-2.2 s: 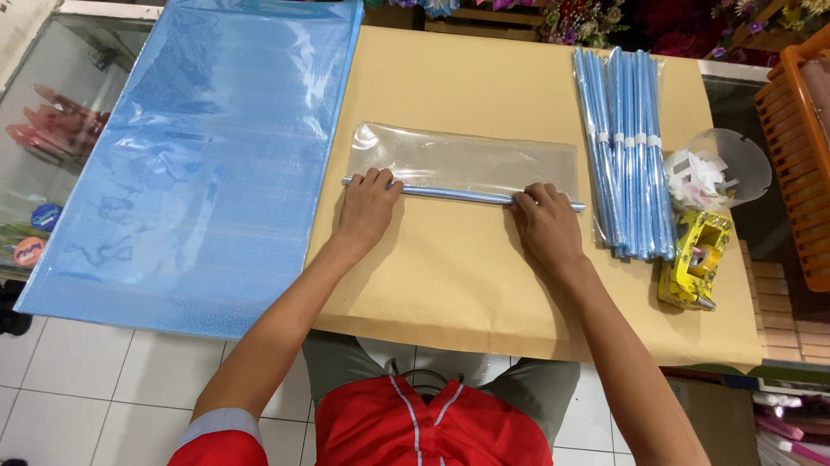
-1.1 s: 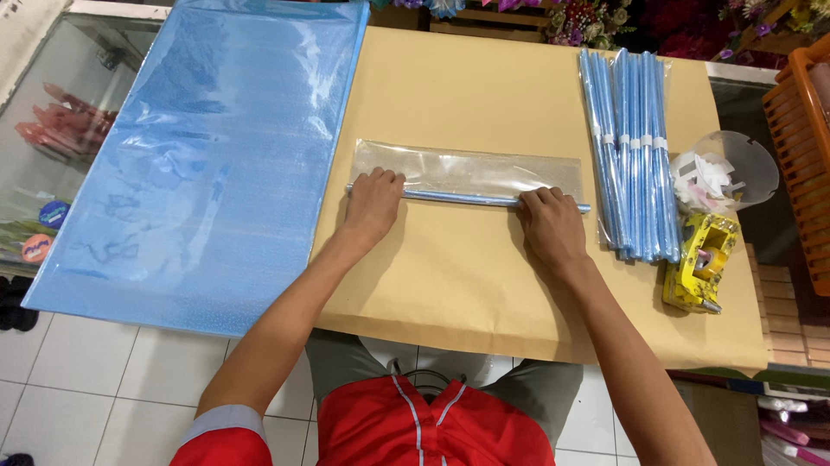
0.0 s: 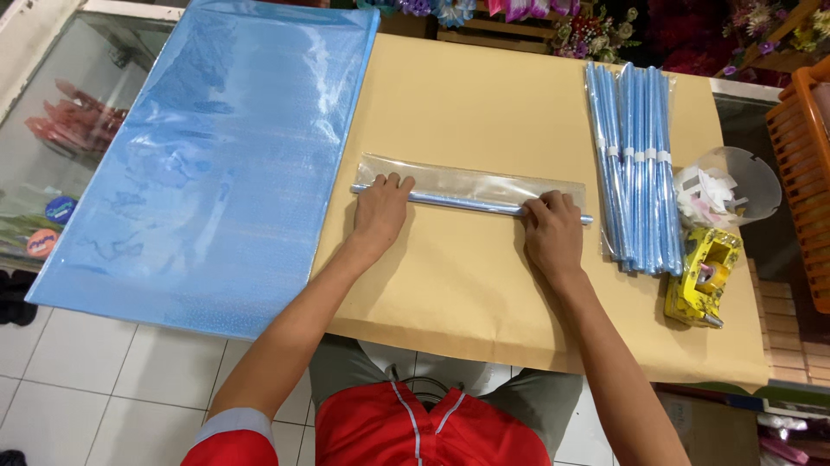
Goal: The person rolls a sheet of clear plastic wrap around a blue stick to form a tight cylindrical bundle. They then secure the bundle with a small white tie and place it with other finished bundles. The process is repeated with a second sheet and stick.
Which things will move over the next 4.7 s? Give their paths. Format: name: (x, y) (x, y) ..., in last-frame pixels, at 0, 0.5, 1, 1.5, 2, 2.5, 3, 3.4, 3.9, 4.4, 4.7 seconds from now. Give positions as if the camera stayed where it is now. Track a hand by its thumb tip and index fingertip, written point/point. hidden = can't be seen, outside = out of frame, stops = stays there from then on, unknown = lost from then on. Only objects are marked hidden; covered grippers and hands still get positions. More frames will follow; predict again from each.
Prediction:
blue-tinted clear plastic wrap roll: (471, 203) (470, 199) (471, 192) (470, 186) (472, 177) (472, 171) (473, 167) (473, 169) (474, 171) (473, 172) (467, 157)
left hand: (399, 198)/(405, 192) (404, 191)/(402, 191) (409, 191)/(408, 180) (406, 181)/(408, 177) (406, 171)/(410, 169) (408, 172)/(411, 164) (410, 165)/(409, 160) (410, 164)/(410, 163) (422, 175)/(414, 166) (422, 177)/(410, 170) (417, 184)/(403, 186)
right hand: (527, 207)/(529, 210) (525, 211)/(527, 207) (526, 197)/(527, 200) (524, 196)/(526, 192) (523, 188)/(526, 184) (522, 188)/(522, 178) (512, 186)/(523, 164) (510, 186)/(528, 161) (512, 187)/(530, 162) (513, 185)/(533, 157) (521, 183)/(540, 156)

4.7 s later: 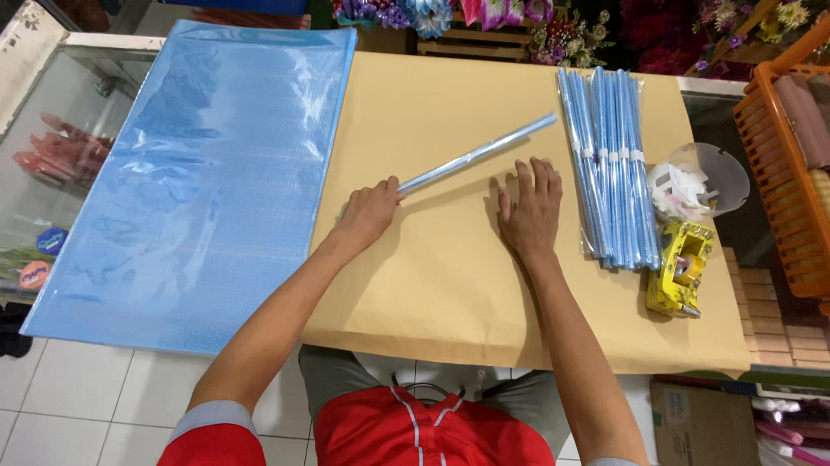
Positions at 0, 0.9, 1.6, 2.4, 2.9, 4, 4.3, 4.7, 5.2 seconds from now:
blue-tinted clear plastic wrap roll: (449, 167) (421, 119) (414, 144) (409, 134) (402, 133) (416, 152) (433, 139) (406, 155) (396, 137)
left hand: (402, 195)/(389, 198) (436, 160)/(443, 172) (433, 171)/(441, 180) (430, 171)/(443, 180) (425, 174)/(437, 181) (421, 176)/(442, 189) (429, 177)/(453, 189) (414, 176)/(430, 183) (411, 164)/(428, 173)
right hand: (502, 189)/(518, 162) (531, 227)/(501, 274) (522, 237)/(477, 278) (529, 241)/(486, 270) (536, 241)/(493, 290) (528, 246)/(487, 286) (404, 335)/(428, 329) (465, 279)/(457, 267) (456, 300)/(453, 241)

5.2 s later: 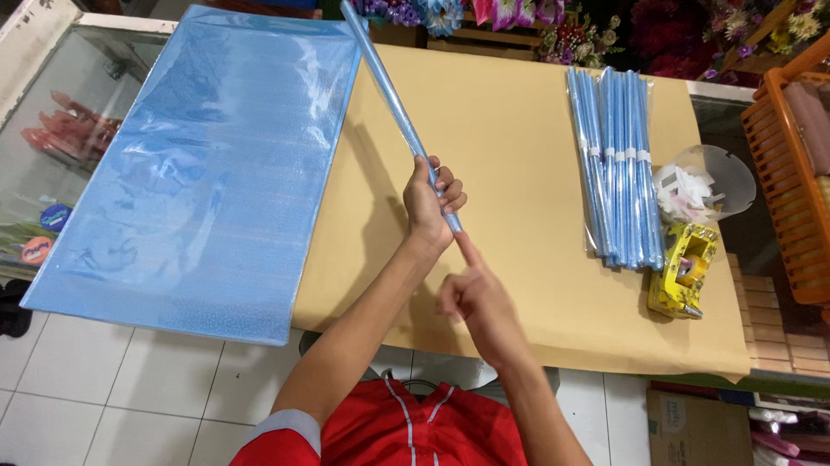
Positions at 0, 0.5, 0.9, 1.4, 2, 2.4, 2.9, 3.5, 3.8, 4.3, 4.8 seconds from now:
blue-tinted clear plastic wrap roll: (405, 126) (416, 124) (414, 123) (422, 123) (448, 124) (477, 134) (479, 139) (484, 187) (500, 176) (462, 140) (452, 126)
left hand: (418, 155)/(434, 164) (422, 154)/(442, 162) (420, 153)/(440, 163) (425, 154)/(444, 163) (445, 152)/(464, 163) (469, 180)/(485, 198) (457, 179)/(460, 175) (428, 194)/(414, 184) (442, 209)/(434, 228) (458, 172)/(467, 197) (452, 139)/(472, 159)
right hand: (458, 290)/(457, 232) (451, 279)/(456, 234) (459, 287)/(460, 228) (450, 272)/(455, 228) (489, 228)/(480, 219) (486, 146)/(470, 147) (486, 157)/(480, 165) (495, 191)/(497, 196) (507, 178)/(507, 172) (494, 209)/(495, 202) (492, 256)/(489, 232)

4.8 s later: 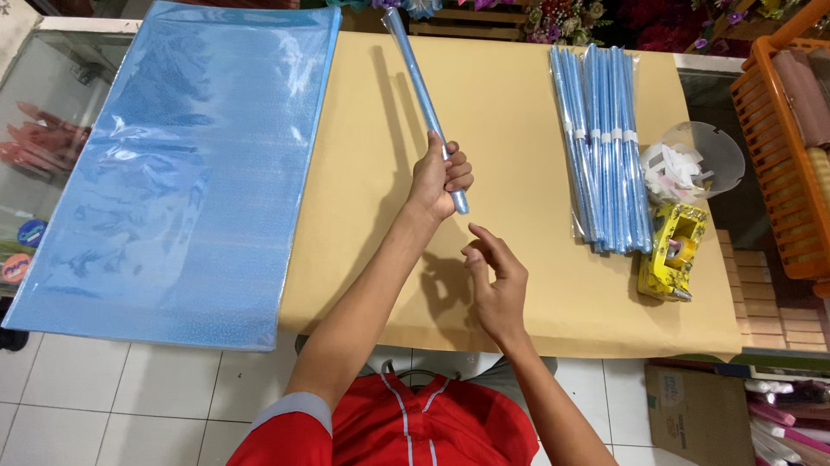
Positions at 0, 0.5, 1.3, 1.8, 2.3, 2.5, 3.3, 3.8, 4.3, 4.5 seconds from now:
blue-tinted clear plastic wrap roll: (429, 116) (429, 118) (420, 104) (425, 108) (418, 102) (417, 103) (419, 108) (430, 108) (432, 122) (434, 121)
right hand: (474, 250)/(470, 226) (463, 248)/(467, 219) (468, 242)/(475, 204) (470, 251)/(480, 210) (477, 234)/(476, 203) (486, 236)/(477, 202) (474, 246)/(476, 211) (471, 257)/(471, 221) (472, 266)/(483, 292) (447, 269)/(481, 281)

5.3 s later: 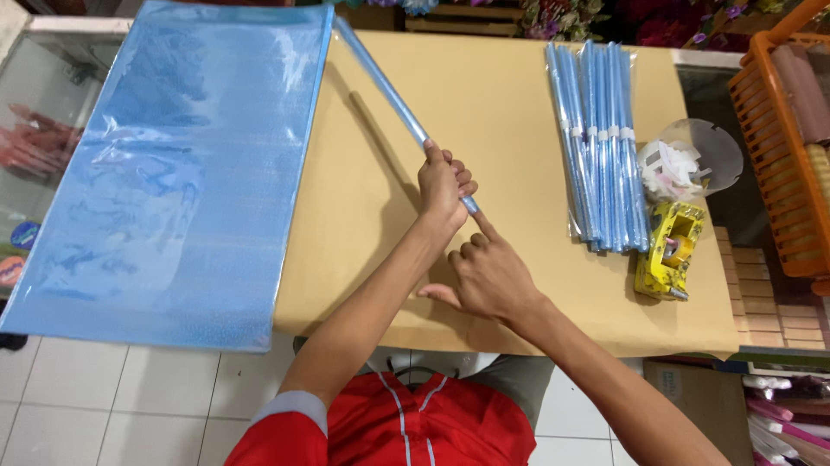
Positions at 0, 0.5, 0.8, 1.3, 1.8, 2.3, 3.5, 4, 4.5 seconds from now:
blue-tinted clear plastic wrap roll: (409, 119) (439, 111) (448, 114) (430, 114) (431, 117) (434, 121) (450, 126) (455, 152) (466, 184)
left hand: (425, 142)/(447, 158) (438, 136)/(463, 159) (448, 135)/(471, 159) (442, 143)/(460, 164) (442, 144)/(461, 164) (440, 143)/(462, 167) (451, 177)/(476, 200) (434, 155)/(430, 122) (403, 204)/(407, 207)
right hand: (418, 294)/(464, 269) (564, 211)/(515, 270) (587, 241)/(523, 280) (463, 261)/(466, 283) (570, 231)/(495, 267) (560, 220)/(499, 271) (449, 143)/(450, 132) (471, 167)/(469, 181) (476, 186)/(475, 187)

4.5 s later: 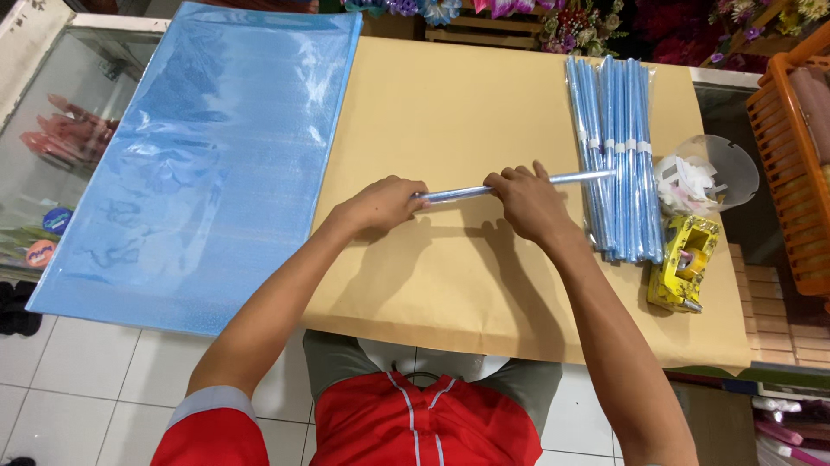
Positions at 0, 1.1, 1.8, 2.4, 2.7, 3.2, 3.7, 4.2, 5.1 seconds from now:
blue-tinted clear plastic wrap roll: (485, 189) (456, 139) (444, 138) (447, 128) (441, 123) (439, 119) (438, 123) (450, 126) (430, 126)
left hand: (423, 205)/(426, 208) (464, 156)/(473, 167) (456, 158)/(469, 169) (457, 148)/(471, 158) (454, 147)/(469, 158) (452, 147)/(469, 158) (450, 149)/(466, 160) (458, 153)/(475, 163) (443, 156)/(462, 164)
right hand: (495, 191)/(493, 192) (503, 280)/(496, 307) (487, 247)/(489, 291) (530, 254)/(491, 289) (573, 218)/(546, 259) (584, 237)/(539, 264) (596, 229)/(541, 270) (454, 288)/(484, 291) (493, 241)/(492, 282)

